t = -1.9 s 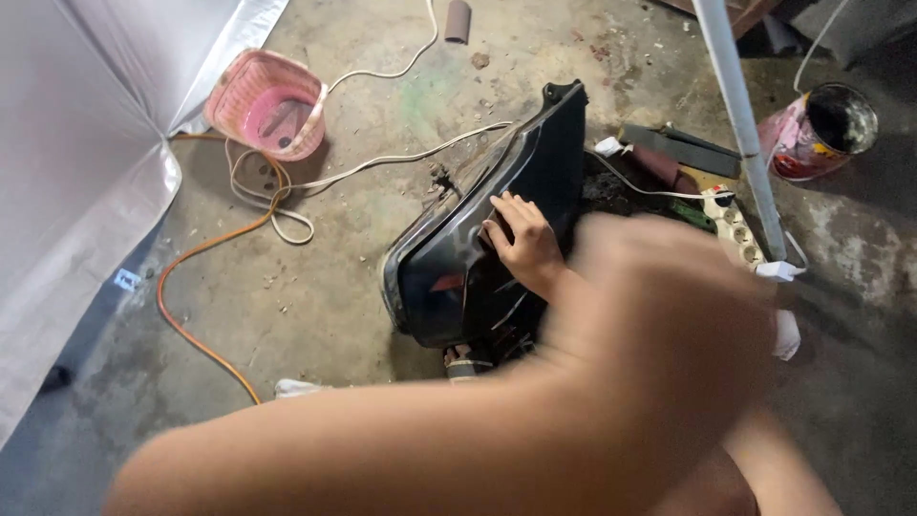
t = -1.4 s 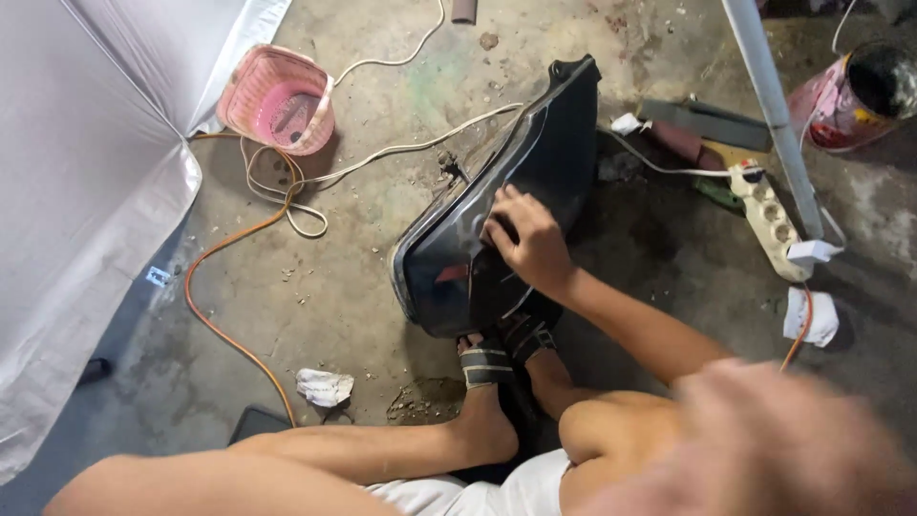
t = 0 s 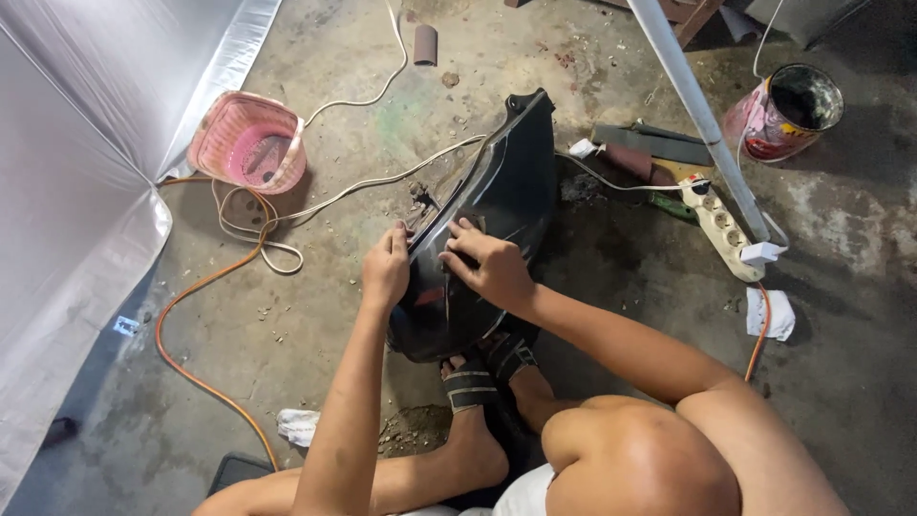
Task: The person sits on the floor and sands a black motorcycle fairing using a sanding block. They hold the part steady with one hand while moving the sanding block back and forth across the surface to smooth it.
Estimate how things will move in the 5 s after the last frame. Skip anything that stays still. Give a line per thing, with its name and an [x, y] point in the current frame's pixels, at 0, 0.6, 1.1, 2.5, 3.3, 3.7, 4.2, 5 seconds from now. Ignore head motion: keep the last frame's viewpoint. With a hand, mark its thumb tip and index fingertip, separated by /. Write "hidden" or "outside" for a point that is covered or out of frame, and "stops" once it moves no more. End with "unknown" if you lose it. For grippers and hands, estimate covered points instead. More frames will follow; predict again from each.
small brown sanding block: [471, 226] [462, 225] [480, 201] [455, 219] [471, 203] [472, 202] [454, 222] [472, 200]

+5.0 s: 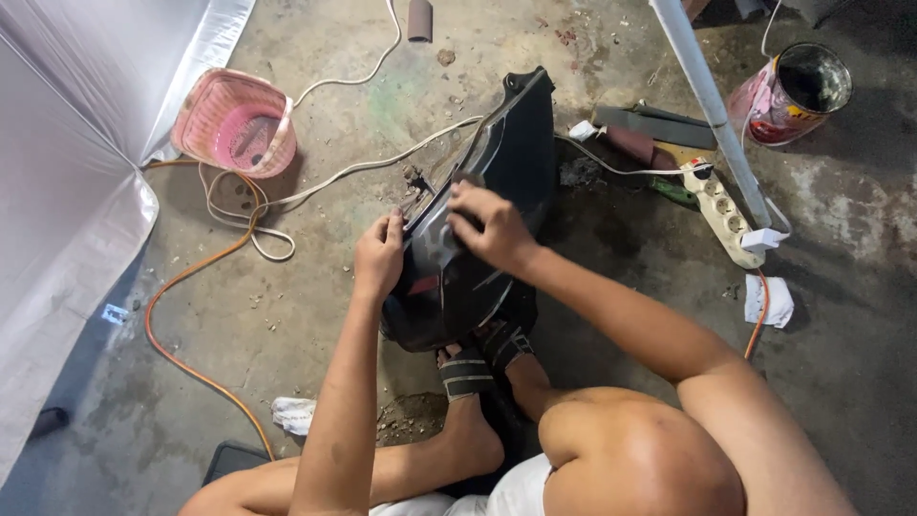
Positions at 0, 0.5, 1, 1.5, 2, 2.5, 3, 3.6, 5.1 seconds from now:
small brown sanding block: [468, 185] [451, 207] [463, 188] [452, 199] [462, 190] [451, 198] [453, 191] stops
right hand: [444, 223]/[443, 209] [433, 237]/[433, 225] [437, 227]/[439, 214] [438, 228]/[439, 218] [438, 230]/[439, 216] [436, 233]/[437, 218] [438, 235]/[435, 219] [439, 236]/[432, 221] [446, 234]/[441, 217]

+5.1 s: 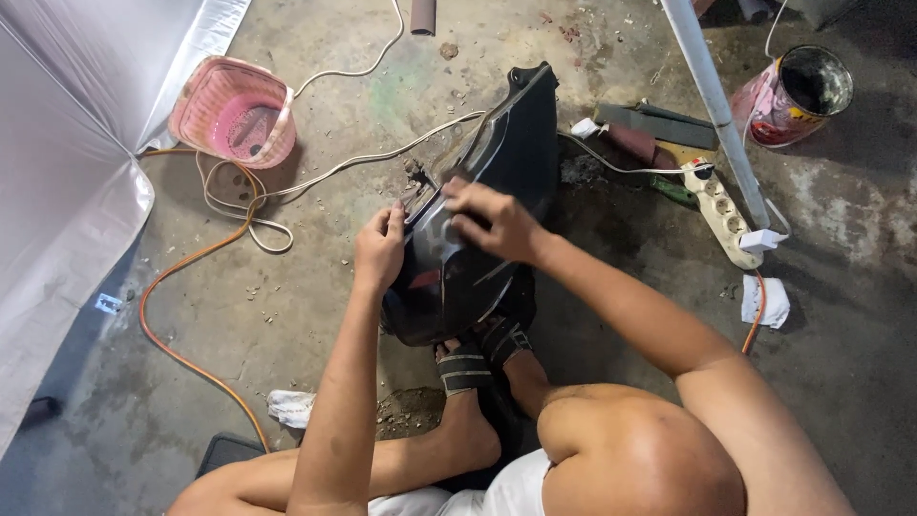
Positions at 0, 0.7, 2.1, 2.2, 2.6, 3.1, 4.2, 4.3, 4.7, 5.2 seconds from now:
small brown sanding block: [457, 179] [468, 170] [445, 202] [452, 192] [464, 173] [437, 208] [463, 187] [469, 182] [451, 208] [471, 171]
right hand: [449, 228]/[445, 210] [452, 219]/[448, 203] [441, 242]/[434, 226] [447, 233]/[440, 217] [451, 218]/[437, 203] [439, 249]/[421, 227] [437, 265]/[436, 203] [434, 275]/[441, 199] [430, 304]/[431, 219] [430, 266]/[442, 192]

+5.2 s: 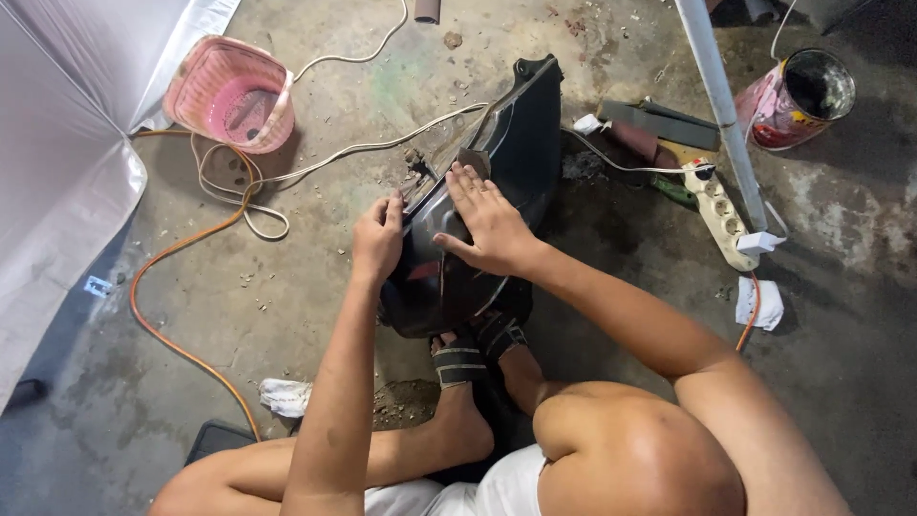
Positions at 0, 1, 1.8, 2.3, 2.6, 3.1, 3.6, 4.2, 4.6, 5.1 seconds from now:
small brown sanding block: [473, 163] [469, 206] [475, 185] [459, 211] [456, 212] [476, 186] [459, 210] [455, 213] [462, 207] [470, 193]
right hand: [430, 258]/[443, 184] [446, 263]/[433, 230] [439, 279]/[441, 198] [432, 298]/[429, 213] [431, 303]/[423, 220] [434, 285]/[435, 203] [437, 297]/[424, 217] [438, 305]/[418, 232] [443, 287]/[426, 217] [442, 284]/[426, 213]

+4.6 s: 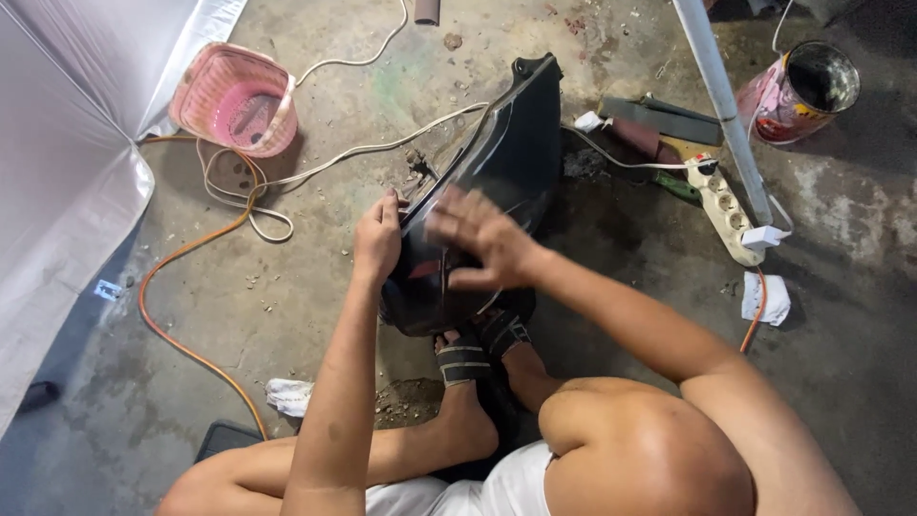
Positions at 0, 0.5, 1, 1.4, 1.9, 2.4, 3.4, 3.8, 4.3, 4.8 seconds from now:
small brown sanding block: [464, 202] [472, 189] [473, 189] [474, 167] [465, 206] [480, 175] [482, 186] [479, 196] [475, 171] [455, 209]
right hand: [445, 282]/[428, 212] [444, 279]/[429, 208] [450, 275]/[434, 206] [443, 266]/[433, 189] [440, 294]/[424, 213] [438, 269]/[440, 189] [423, 266]/[441, 187] [421, 272]/[442, 194] [424, 260]/[432, 183] [430, 288]/[414, 216]

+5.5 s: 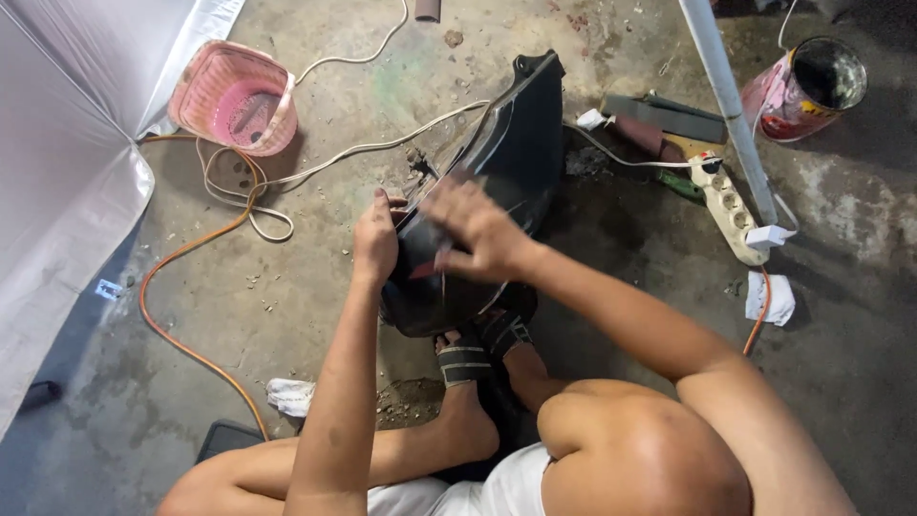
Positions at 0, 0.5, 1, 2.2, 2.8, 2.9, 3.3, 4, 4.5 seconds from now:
small brown sanding block: [460, 183] [465, 187] [459, 189] [463, 187] [474, 170] [454, 202] [451, 202] [445, 197] [472, 160]
right hand: [434, 268]/[420, 204] [432, 282]/[420, 210] [435, 272]/[423, 205] [431, 281]/[421, 209] [441, 259]/[433, 194] [435, 290]/[421, 221] [443, 294]/[419, 225] [437, 286]/[415, 221] [438, 255]/[425, 187]

